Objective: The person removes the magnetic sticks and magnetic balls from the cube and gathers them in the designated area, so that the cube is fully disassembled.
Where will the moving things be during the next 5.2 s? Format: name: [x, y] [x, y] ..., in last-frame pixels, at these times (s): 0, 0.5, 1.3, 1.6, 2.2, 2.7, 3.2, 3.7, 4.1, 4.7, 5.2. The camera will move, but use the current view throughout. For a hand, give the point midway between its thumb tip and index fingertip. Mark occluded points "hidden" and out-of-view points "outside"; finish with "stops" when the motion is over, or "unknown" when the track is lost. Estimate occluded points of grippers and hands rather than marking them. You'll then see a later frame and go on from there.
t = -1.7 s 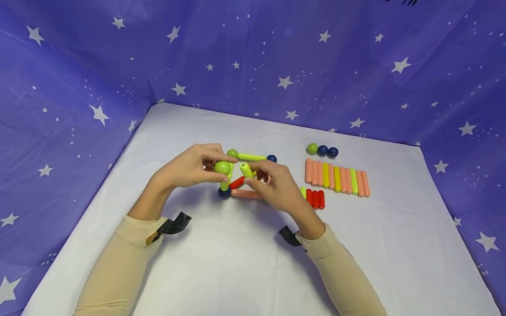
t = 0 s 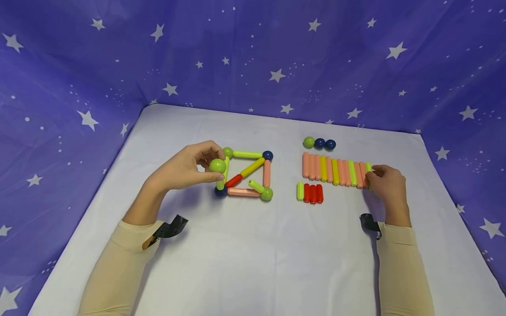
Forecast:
short lime green stick: [257, 186] [257, 186] [254, 186] [253, 191] [257, 207] [309, 185] [329, 197] stops
left hand: [221, 170] [221, 170] [220, 171] [220, 171] [222, 170] [222, 170] [223, 171] [222, 170] [222, 170] [219, 183] [220, 190]
right hand: [374, 169] [358, 164] [254, 186] [249, 194] [255, 210] [306, 186] [329, 192] [324, 191] [325, 189] [266, 178] [213, 172]

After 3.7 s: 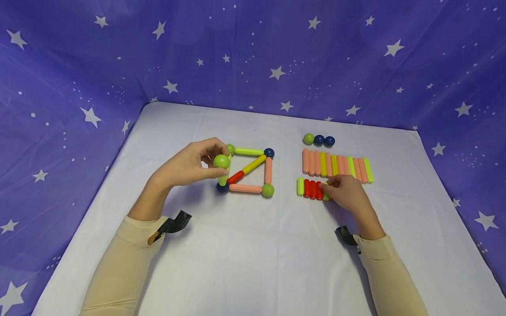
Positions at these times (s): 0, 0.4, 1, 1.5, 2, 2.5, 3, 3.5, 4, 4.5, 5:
green ball: [221, 162] [221, 163] [220, 162] [221, 168] [276, 142] [337, 138] [341, 145] stops
long lime green stick: [223, 180] [223, 180] [221, 176] [222, 176] [222, 176] [221, 176] [221, 175] [221, 175] [225, 177] [231, 195] [312, 164]
left hand: [225, 166] [224, 166] [221, 179] [222, 186] [221, 187] [220, 186] [220, 186] [220, 186] [222, 188] [225, 193] [226, 193]
right hand: [324, 186] [324, 185] [267, 174] [215, 168] [273, 140] [337, 135] [345, 145] [346, 143] [269, 161] [230, 191] [315, 167]

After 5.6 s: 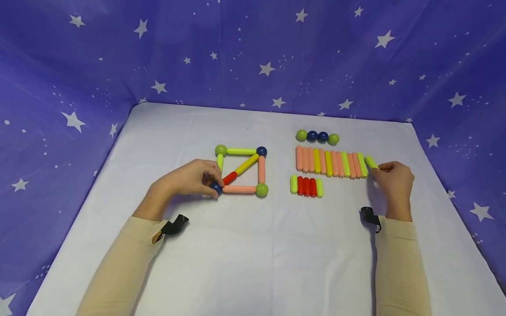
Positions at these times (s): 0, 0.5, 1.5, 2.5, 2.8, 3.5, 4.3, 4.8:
green ball: [262, 190] [262, 190] [265, 191] [324, 149] [349, 138] [343, 140] stops
right hand: [377, 168] [361, 159] [257, 196] [320, 146] [346, 137] [345, 140] [299, 148] [260, 170]

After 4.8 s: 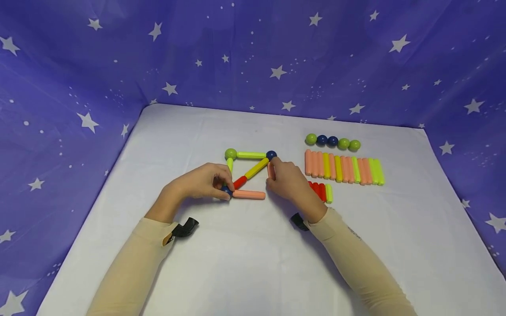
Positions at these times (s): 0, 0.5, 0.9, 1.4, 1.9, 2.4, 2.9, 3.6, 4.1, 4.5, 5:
long pink stick: [270, 173] [290, 173] [345, 160] [386, 166] [384, 167] [386, 174] stops
long pink stick: [249, 195] [249, 195] [249, 195] [249, 195] [249, 195] [249, 195] [247, 195] [250, 204] [294, 188] [332, 170] [384, 166]
right hand: [269, 174] [291, 174] [346, 158] [390, 163] [388, 168] [311, 164] [245, 197] [248, 206] [295, 190] [331, 170] [386, 164]

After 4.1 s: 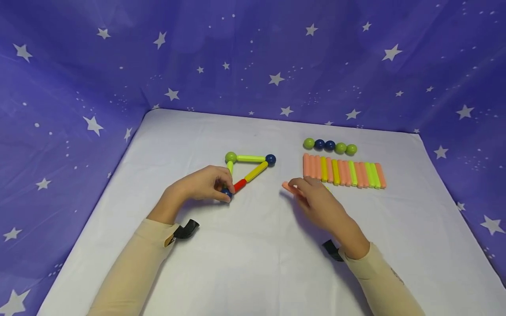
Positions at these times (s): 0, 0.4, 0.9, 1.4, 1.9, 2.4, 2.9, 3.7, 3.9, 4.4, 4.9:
long pink stick: [292, 190] [328, 172] [380, 168] [387, 173] [387, 175] stops
short red stick: [240, 185] [240, 185] [240, 185] [240, 185] [240, 185] [240, 185] [239, 188] [243, 197] [245, 192] [284, 186] [336, 192]
right hand: [292, 192] [328, 173] [381, 167] [393, 173] [375, 161] [287, 167] [235, 189] [241, 200] [244, 197] [282, 192] [333, 190]

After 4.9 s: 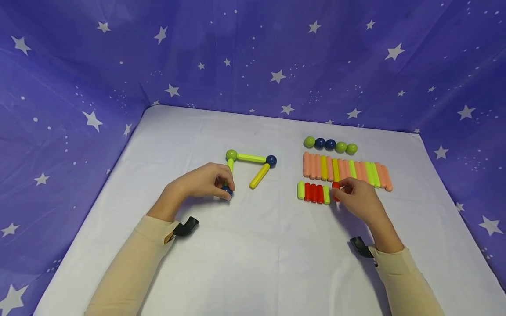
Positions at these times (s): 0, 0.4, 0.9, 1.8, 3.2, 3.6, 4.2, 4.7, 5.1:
long yellow stick: [259, 176] [259, 176] [259, 176] [262, 182] [392, 174] [393, 175] stops
dark blue ball: [271, 162] [271, 162] [271, 162] [271, 162] [271, 162] [278, 177] [277, 175] [275, 178] [282, 179]
dark blue ball: [227, 190] [227, 190] [227, 190] [227, 191] [228, 191] [227, 200] [228, 210] stops
green ball: [232, 155] [232, 155] [232, 155] [232, 155] [232, 155] [238, 164] [238, 169] stops
long lime green stick: [251, 158] [251, 158] [251, 158] [251, 158] [251, 158] [258, 171] stops
long lime green stick: [230, 166] [230, 166] [230, 166] [230, 166] [230, 166] [235, 176] [232, 191] stops
left hand: [229, 196] [230, 196] [230, 196] [229, 196] [230, 197] [229, 207] [237, 188] [239, 177] [238, 178]
right hand: [334, 189] [333, 191] [296, 177] [262, 190] [399, 184] [376, 173] [272, 176] [270, 180] [275, 181]

